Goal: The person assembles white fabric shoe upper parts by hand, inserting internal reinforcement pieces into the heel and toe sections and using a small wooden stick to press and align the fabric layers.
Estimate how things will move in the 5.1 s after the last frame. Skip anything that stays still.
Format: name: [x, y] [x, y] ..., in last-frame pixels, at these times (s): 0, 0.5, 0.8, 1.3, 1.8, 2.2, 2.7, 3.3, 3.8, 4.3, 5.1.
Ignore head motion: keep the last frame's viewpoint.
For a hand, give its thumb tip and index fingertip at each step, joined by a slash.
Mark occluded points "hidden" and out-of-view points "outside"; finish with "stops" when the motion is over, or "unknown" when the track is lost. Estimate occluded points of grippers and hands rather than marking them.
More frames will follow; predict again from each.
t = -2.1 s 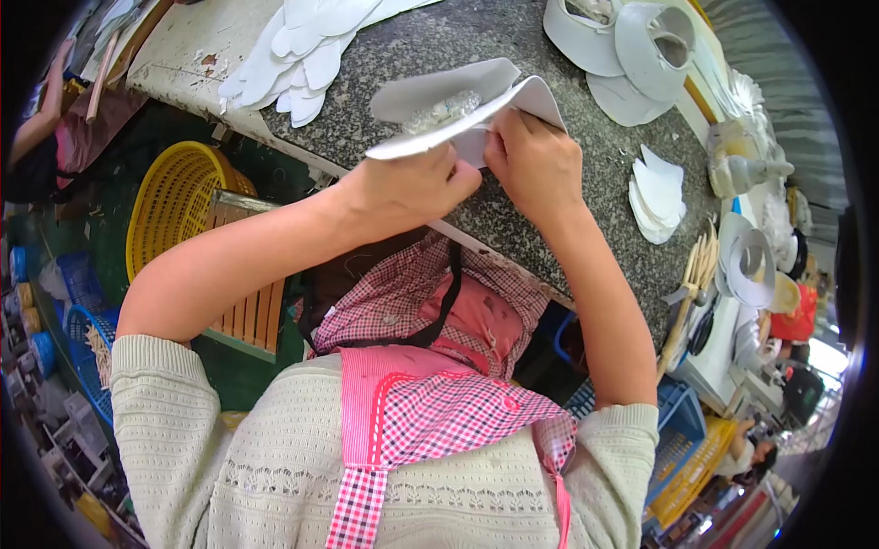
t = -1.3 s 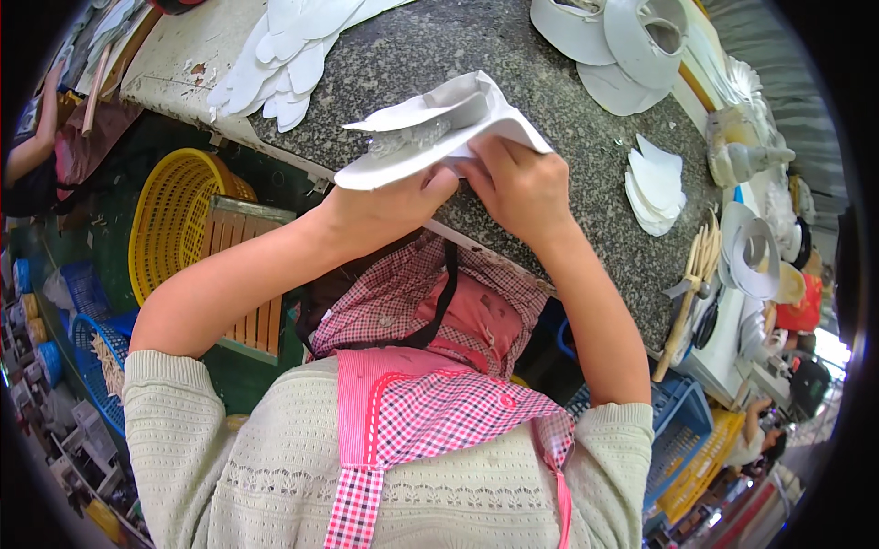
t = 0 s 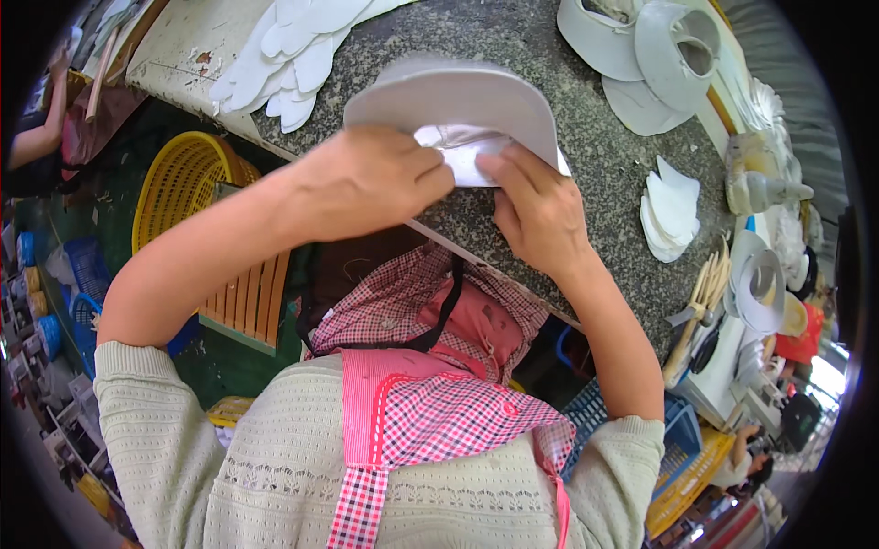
white shoe upper with rhinestone bow: [460, 117] [577, 129] [626, 125] [595, 152] [566, 135] [561, 137] [514, 161] [502, 159] [531, 151] [547, 153] [555, 183]
small flat wooden stick: hidden hidden hidden hidden hidden hidden hidden [693, 249] [706, 246] [677, 255] [573, 205]
bunch of small wooden sticks: [711, 279] [711, 279] [711, 279] [705, 275] [708, 271] [720, 241] [702, 245] [703, 230] stops
left hand: [404, 189]/[428, 163] [573, 209]/[551, 101] [532, 193]/[570, 145] [541, 178]/[561, 162] [510, 163]/[524, 147] [506, 162]/[519, 153] [480, 170]/[495, 140] [458, 164]/[479, 126] [475, 177]/[498, 163] [481, 148]/[497, 126] [445, 189]/[474, 164]
right hand: [511, 192]/[489, 163] [600, 201]/[602, 140] [587, 248]/[611, 203] [715, 267]/[724, 266] [706, 277]/[719, 270] [723, 249]/[736, 242] [703, 277]/[713, 278] [688, 253]/[692, 257] [701, 258]/[702, 265] [696, 256]/[702, 248] [522, 189]/[524, 142]

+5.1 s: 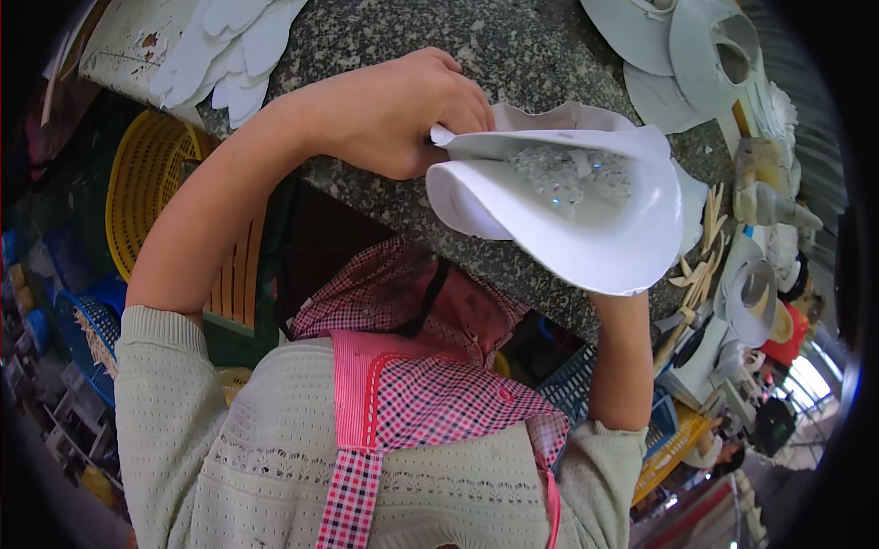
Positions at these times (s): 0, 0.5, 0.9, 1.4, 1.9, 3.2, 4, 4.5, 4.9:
white shoe upper with rhinestone bow: [563, 192] [575, 187] [586, 198] [598, 178] [605, 186] [641, 244] [643, 226] [611, 241] [590, 247]
small flat wooden stick: [580, 217] [505, 179] [522, 180] [538, 177] [556, 174] hidden hidden hidden hidden
left hand: [430, 189]/[467, 158] [448, 166]/[487, 155] [451, 178]/[500, 155] [490, 189]/[499, 168] [490, 191]/[515, 174] [650, 242]/[639, 205] [552, 308]/[570, 275] [525, 263]/[541, 245] [511, 276]/[500, 261]
right hand: [524, 197]/[530, 137] [540, 182]/[538, 144] [555, 181]/[579, 151] [550, 197]/[558, 166] [579, 179]/[568, 162] [672, 298]/[643, 205] [668, 295]/[649, 200] [620, 277]/[623, 220] [561, 277]/[619, 236]

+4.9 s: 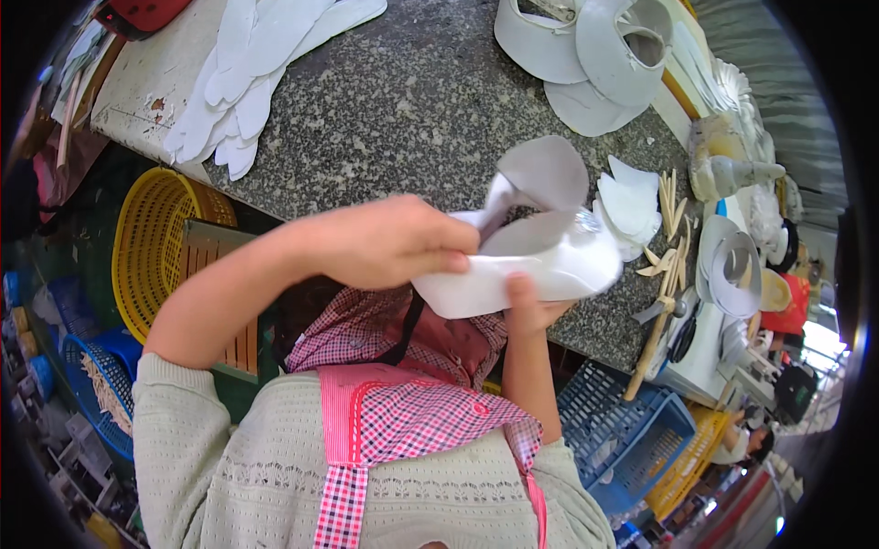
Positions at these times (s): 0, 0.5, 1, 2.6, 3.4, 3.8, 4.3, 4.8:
white shoe upper with rhinestone bow: [525, 240] [512, 237] [522, 217] [536, 211] [523, 222] [505, 245] [509, 237] [520, 249]
left hand: [456, 275]/[447, 266] [467, 268]/[461, 219] [498, 271]/[500, 244] [508, 218]/[503, 195] [498, 276]/[503, 251] [492, 278]/[485, 275] [523, 218]/[514, 210] [541, 199]/[548, 174]
right hand: [505, 272]/[555, 227] [529, 276]/[536, 223] [529, 270]/[556, 223] [565, 272]/[579, 228] [560, 249]/[557, 216] [566, 249]/[551, 217] [560, 253]/[560, 207] [559, 258]/[566, 216]

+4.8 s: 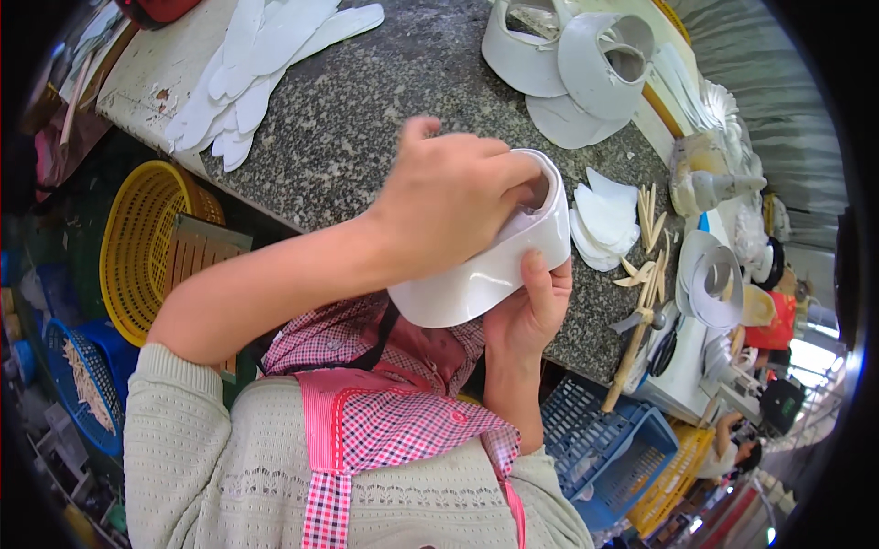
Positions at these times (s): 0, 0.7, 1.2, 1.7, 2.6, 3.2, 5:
white shoe upper with rhinestone bow: [492, 247] [480, 298] [513, 199] [504, 188] [539, 155] [450, 182] [422, 190]
left hand: [513, 200]/[521, 177] [465, 289]/[474, 273] [459, 243]/[459, 218] [432, 246]/[449, 224] [499, 228]/[512, 210] [441, 193]/[471, 180] [412, 214]/[456, 192]
right hand: [530, 256]/[538, 218] [522, 317]/[536, 273] [508, 268]/[535, 249] [504, 273]/[501, 230] [556, 260]/[581, 212] [464, 219]/[458, 182] [474, 229]/[472, 217]

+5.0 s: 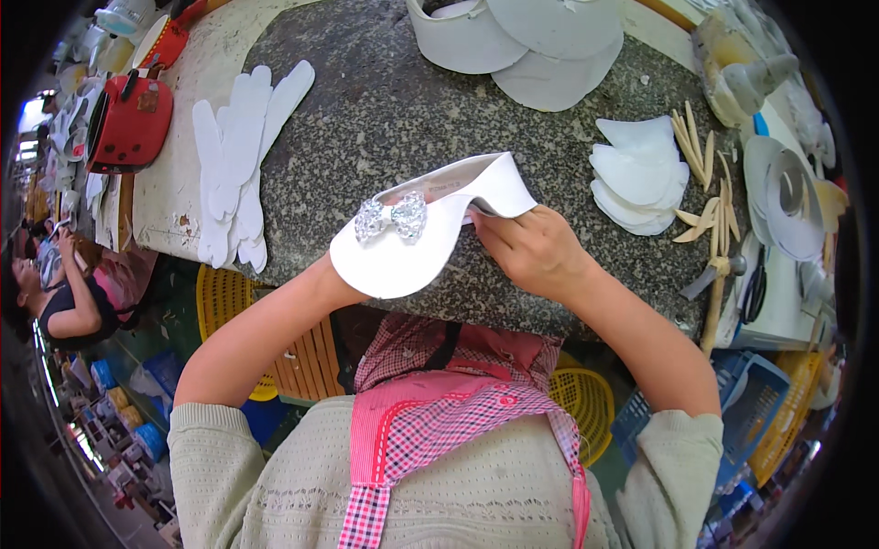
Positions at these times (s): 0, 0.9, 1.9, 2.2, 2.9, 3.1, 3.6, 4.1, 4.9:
white shoe upper with rhinestone bow: [426, 222] [395, 173] [446, 155] [455, 166] [451, 148] [451, 149] [443, 149] [437, 154] [455, 135]
left hand: [427, 247]/[459, 212] [409, 261]/[406, 199] [416, 256]/[437, 217] [374, 210]/[398, 178] [410, 220]/[411, 201] [412, 208]/[415, 196] [400, 199]/[413, 183] [392, 224]/[408, 194] [434, 204]/[469, 175]
right hand: [492, 241]/[487, 229] [467, 230]/[465, 213] [455, 222]/[443, 194] [443, 257]/[427, 203] [454, 242]/[445, 213] [453, 255]/[430, 218] [451, 255]/[428, 207] [449, 261]/[430, 211] [576, 188]/[560, 134]

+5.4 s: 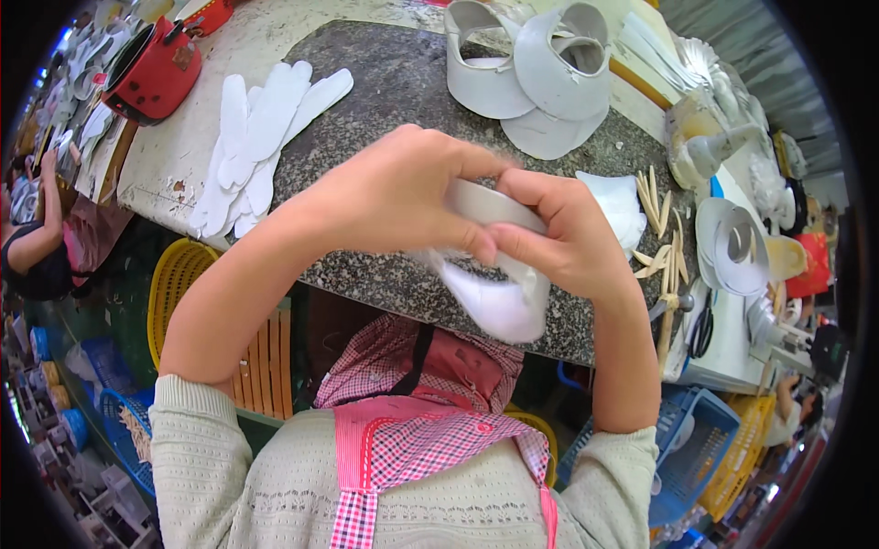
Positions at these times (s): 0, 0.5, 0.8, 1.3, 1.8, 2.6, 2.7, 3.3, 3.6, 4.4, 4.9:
white shoe upper with rhinestone bow: [492, 261] [510, 278] [740, 216] [698, 245] stops
stack of white shoe uppers: [533, 74] [533, 74] [533, 74] [533, 74] [533, 74] [533, 74] [533, 74] [533, 74] [536, 67] [566, 59] [555, 45]
left hand: [486, 215]/[499, 136] [501, 217]/[491, 198] [474, 225]/[488, 206] [357, 379]/[358, 372] [387, 355]/[378, 352] [340, 379]/[348, 354] [355, 389]/[363, 361] [337, 350]/[326, 345] [498, 85]/[504, 75] [546, 5]/outside [587, 95]/[629, 80]
right hand: [487, 234]/[492, 222] [582, 272]/[570, 262] [731, 256]/[730, 248] [522, 426]/[525, 417] [495, 442]/[481, 449] [488, 346]/[498, 364] [490, 355]/[501, 371] [496, 398]/[503, 380] [578, 105]/[584, 89] [615, 48]/[595, 39] [648, 38]/[638, 40]

